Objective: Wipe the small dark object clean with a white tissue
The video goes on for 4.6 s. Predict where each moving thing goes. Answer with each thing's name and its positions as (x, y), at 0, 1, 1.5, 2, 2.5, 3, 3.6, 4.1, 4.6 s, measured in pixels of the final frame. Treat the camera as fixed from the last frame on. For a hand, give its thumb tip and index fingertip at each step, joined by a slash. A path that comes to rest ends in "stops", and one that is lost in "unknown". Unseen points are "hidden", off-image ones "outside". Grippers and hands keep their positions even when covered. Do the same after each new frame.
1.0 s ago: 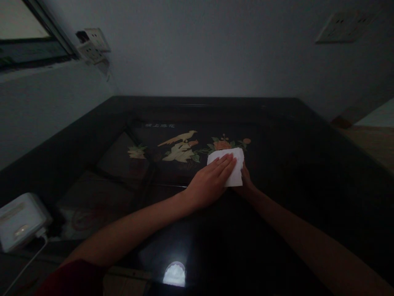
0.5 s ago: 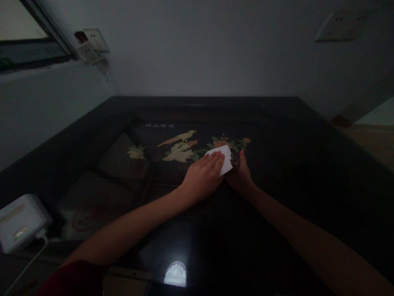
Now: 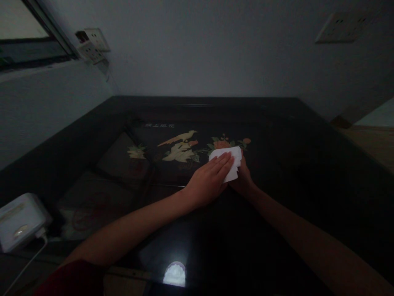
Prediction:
small dark round object: hidden hidden hidden (229, 152) (232, 163) stops
left hand: (224, 179)/(233, 160) (222, 177)/(228, 157) (226, 181)/(231, 161) (226, 180)/(229, 163) (218, 169)/(226, 154) (220, 174)/(220, 161) (226, 183)/(238, 164) (220, 172)/(223, 156) (227, 181)/(234, 165)

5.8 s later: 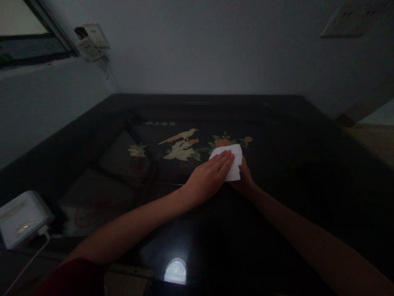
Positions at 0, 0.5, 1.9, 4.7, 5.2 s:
white tissue: (230, 161) (228, 164) (222, 156) (225, 157) (230, 165)
left hand: (223, 171)/(233, 158) (224, 174)/(232, 161) (217, 166)/(222, 152) (217, 169)/(223, 151) (221, 177)/(231, 159)
right hand: (236, 149)/(227, 153) (237, 148)/(223, 153) (242, 147)/(224, 148) (239, 148)/(223, 149) (245, 147)/(227, 149)

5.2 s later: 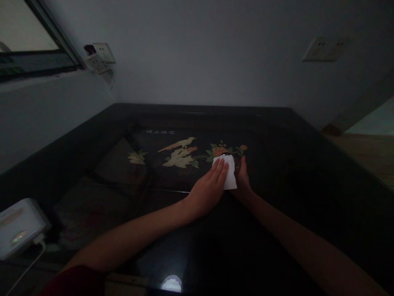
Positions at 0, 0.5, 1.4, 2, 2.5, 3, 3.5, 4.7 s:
white tissue: (227, 172) (231, 167) (225, 189) (225, 192) (226, 192) (226, 193) (234, 198) (257, 191)
small dark round object: (233, 164) (227, 155) (246, 157) (245, 157) (245, 157) (245, 158) (250, 162) (250, 162)
left hand: (218, 183)/(228, 166) (227, 182)/(241, 170) (220, 177)/(220, 160) (219, 179)/(227, 173) (218, 177)/(227, 173) (218, 178)/(227, 173) (226, 185)/(235, 175) (249, 200)/(250, 184)
right hand: (240, 155)/(224, 157) (244, 151)/(227, 151) (238, 162)/(242, 150) (237, 164)/(242, 152) (238, 164)/(243, 152) (237, 164)/(243, 151) (259, 155)/(260, 151) (265, 182)/(256, 175)

